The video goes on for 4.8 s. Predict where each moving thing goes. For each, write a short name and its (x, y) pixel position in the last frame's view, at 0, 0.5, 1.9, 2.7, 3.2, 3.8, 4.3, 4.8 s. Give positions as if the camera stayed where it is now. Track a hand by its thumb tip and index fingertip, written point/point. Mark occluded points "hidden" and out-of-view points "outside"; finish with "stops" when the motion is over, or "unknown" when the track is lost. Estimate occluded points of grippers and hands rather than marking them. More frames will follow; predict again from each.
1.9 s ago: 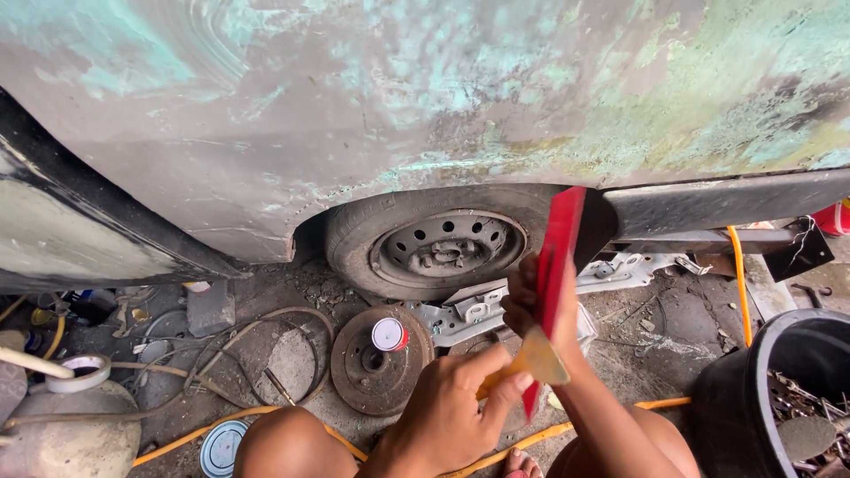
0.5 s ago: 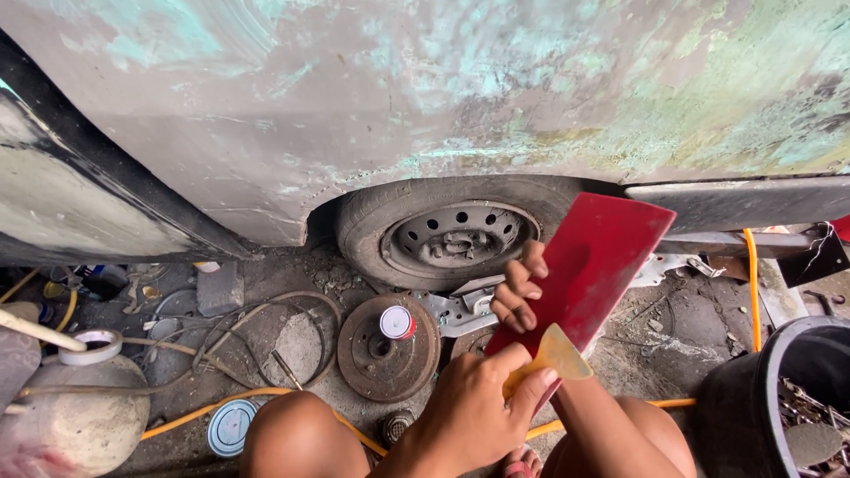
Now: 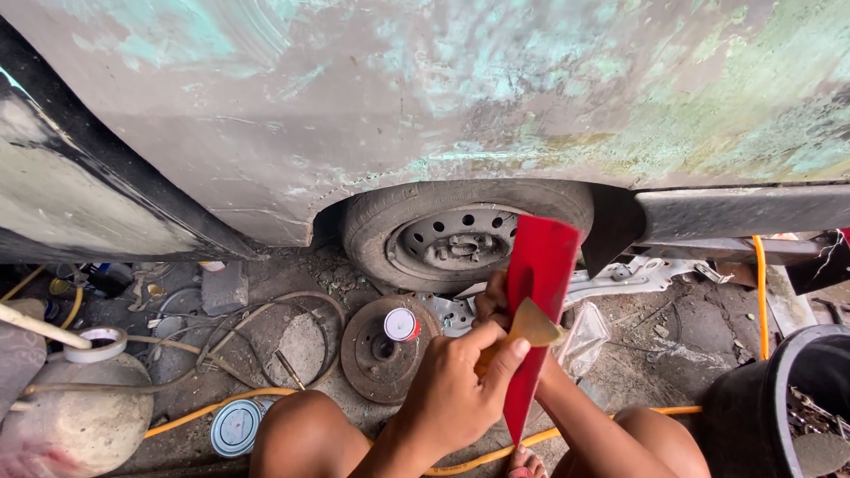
red rectangular spreader: (535, 295) (469, 346) (534, 252) (508, 271) (481, 289) (471, 324) (510, 294) (504, 295)
small yellow putty knife: (526, 331) (392, 250) (461, 288) (459, 271) (435, 263) (408, 253) (474, 278) (466, 273)
left hand: (524, 345)/(509, 374) (384, 272)/(410, 261) (449, 295)/(445, 334) (443, 281)/(451, 317) (425, 275)/(430, 314) (395, 269)/(406, 307) (448, 293)/(458, 301) (444, 290)/(448, 284)
right hand: (534, 279)/(508, 308) (468, 305)/(460, 321) (530, 267)/(537, 250) (507, 279)/(509, 264) (485, 304)/(485, 290) (475, 330)/(468, 318) (518, 275)/(516, 267) (515, 272)/(511, 264)

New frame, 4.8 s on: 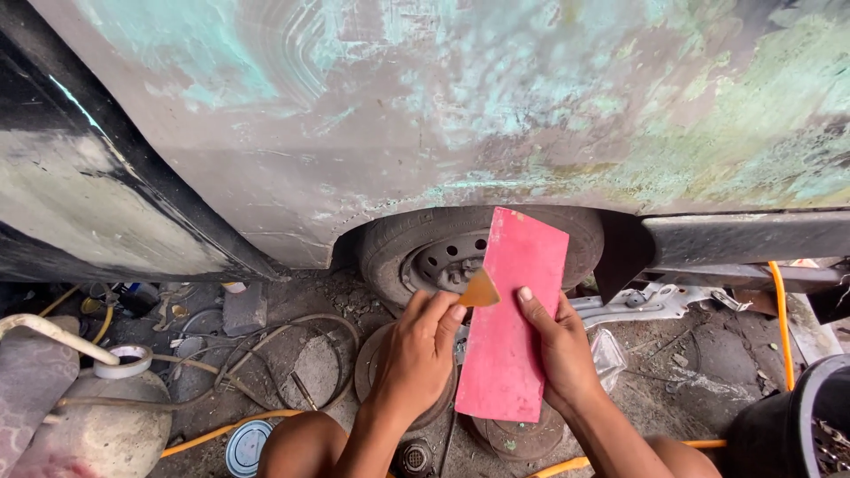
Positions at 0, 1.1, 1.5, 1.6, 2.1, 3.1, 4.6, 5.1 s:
red rectangular spreader: (513, 316) (573, 29) (533, 160) (538, 165) outside hidden outside (569, 212)
small yellow putty knife: (475, 293) (475, 314) (479, 316) (480, 317) (480, 315) (471, 322) (459, 329) (457, 322)
left hand: (454, 310)/(459, 304) (474, 325)/(453, 338) (478, 329)/(456, 339) (475, 329)/(452, 342) (476, 328)/(451, 343) (470, 331)/(447, 343) (457, 339)/(434, 338) (456, 336)/(427, 354)
right hand: (522, 293)/(519, 286) (562, 30)/outside (522, 183)/(475, 143) (535, 190)/(482, 130) outside unknown

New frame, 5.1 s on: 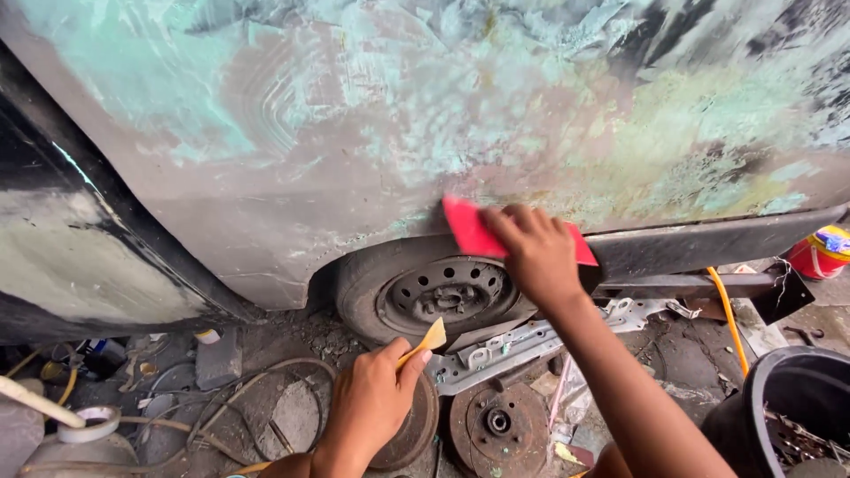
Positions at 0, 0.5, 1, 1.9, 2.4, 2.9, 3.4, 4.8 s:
red rectangular spreader: (515, 236) (592, 236) (499, 233) (511, 229) (513, 233) (508, 233) (513, 235) (505, 359)
small yellow putty knife: (426, 343) (404, 343) (393, 344) (404, 345) (433, 341) (430, 345) (419, 334) (412, 294)
left hand: (426, 355)/(402, 375) (402, 355)/(376, 381) (389, 358)/(365, 384) (401, 357)/(374, 384) (429, 353)/(401, 381) (424, 357)/(397, 384) (419, 347)/(391, 379) (400, 315)/(424, 345)
right hand: (515, 233)/(487, 207) (579, 226)/(587, 230) (486, 221)/(495, 226) (494, 219)/(502, 221) (497, 216)/(502, 217) (491, 219)/(504, 228) (495, 221)/(508, 233) (489, 349)/(496, 358)

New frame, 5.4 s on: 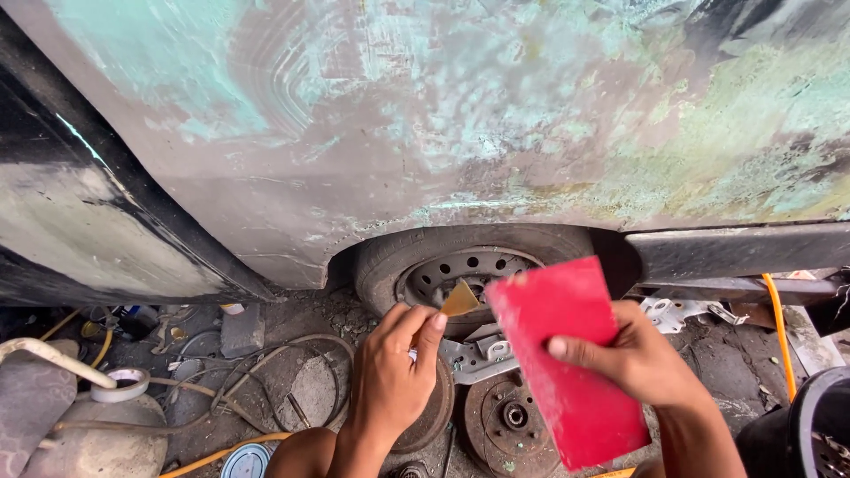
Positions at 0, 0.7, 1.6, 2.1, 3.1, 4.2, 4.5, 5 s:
red rectangular spreader: (571, 362) (552, 329) (498, 334) (466, 323) (540, 325) (546, 295) (542, 300) (547, 302)
small yellow putty knife: (456, 303) (469, 310) (453, 282) (416, 279) (486, 321) (478, 313) (494, 319) (495, 323)
left hand: (441, 321)/(440, 324) (451, 328)/(457, 334) (433, 357)/(443, 351) (411, 310)/(424, 307) (466, 335)/(468, 318) (459, 332)/(463, 319) (472, 338)/(477, 316) (477, 338)/(476, 322)
right hand: (554, 347)/(559, 351) (533, 320)/(536, 323) (488, 345)/(450, 305) (482, 349)/(470, 323) (550, 286)/(537, 278) (562, 261)/(556, 262) (557, 265)/(552, 257) (561, 271)/(558, 270)

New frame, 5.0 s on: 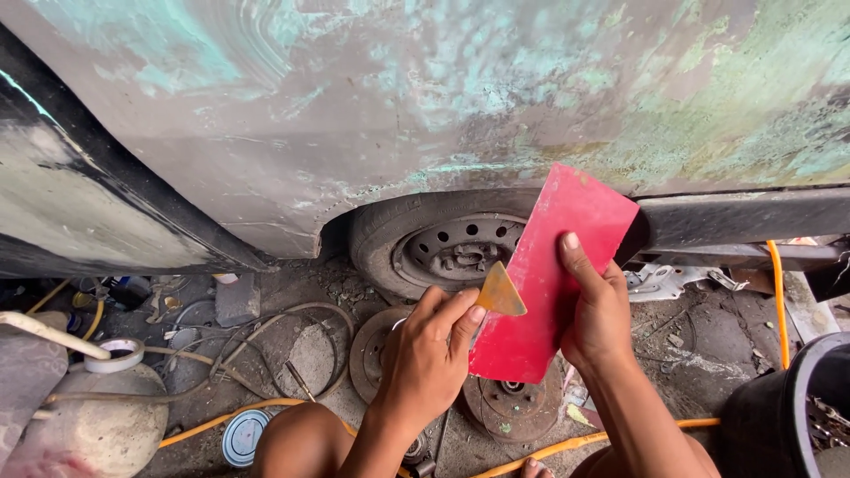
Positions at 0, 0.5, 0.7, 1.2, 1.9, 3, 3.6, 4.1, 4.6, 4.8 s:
red rectangular spreader: (551, 272) (542, 277) (538, 282) (531, 289) (496, 320) (458, 311) (464, 301) (541, 229) (572, 63) outside
small yellow putty knife: (495, 295) (488, 296) (483, 296) (476, 293) hidden (434, 256) (447, 253) (453, 276) (410, 262) (418, 258)
left hand: (476, 311)/(475, 294) (471, 312)/(472, 296) (468, 311)/(470, 297) (466, 309)/(477, 299) (452, 316)/(466, 333) (435, 304)/(442, 281) (434, 312)/(448, 277) (449, 312)/(452, 282) (406, 285)/(437, 280) (414, 283)/(445, 281)
right hand: (568, 239)/(563, 238) (554, 250)/(549, 252) (546, 256)/(543, 256) (535, 267)/(531, 265) (486, 306)/(499, 321) (475, 322)/(435, 292) (505, 312)/(447, 281) (542, 236)/(536, 205) unknown

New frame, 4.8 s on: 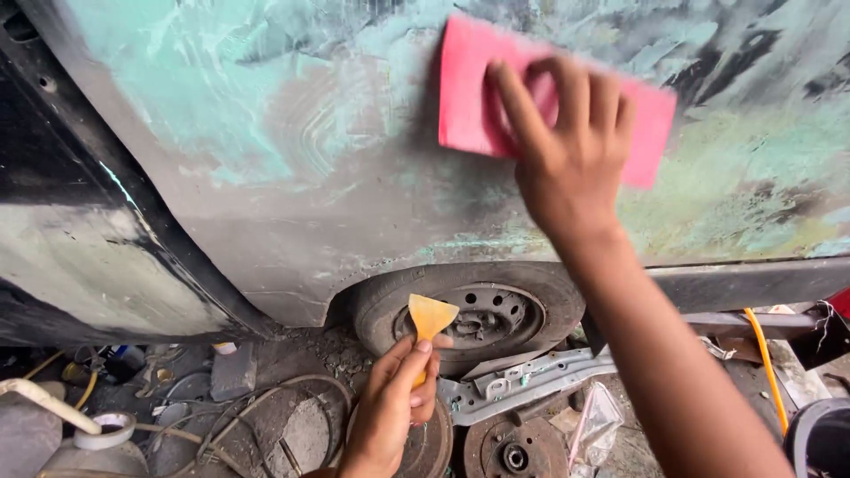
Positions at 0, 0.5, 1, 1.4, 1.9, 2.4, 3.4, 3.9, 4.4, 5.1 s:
red rectangular spreader: (555, 104) (532, 263) (563, 141) (562, 215) (584, 107) (554, 212) (586, 144) (587, 144) (630, 35) (558, 218)
small yellow putty knife: (428, 323) (391, 322) (395, 318) (398, 322) (396, 321) (392, 327) hidden hidden (434, 368) (422, 204)
left hand: (425, 346)/(452, 344) (389, 345)/(417, 336) (391, 345)/(415, 334) (394, 346)/(425, 337) (396, 344)/(427, 342) (391, 350)/(421, 349) unknown
right hand: (504, 76)/(497, 64) (514, 269)/(475, 240) (536, 121)/(512, 104) (546, 219)/(500, 192) (575, 115)/(522, 67) (539, 219)/(491, 190) (577, 138)/(535, 107) (579, 144)/(535, 107) (606, 42)/(555, 2) (558, 222)/(523, 193)

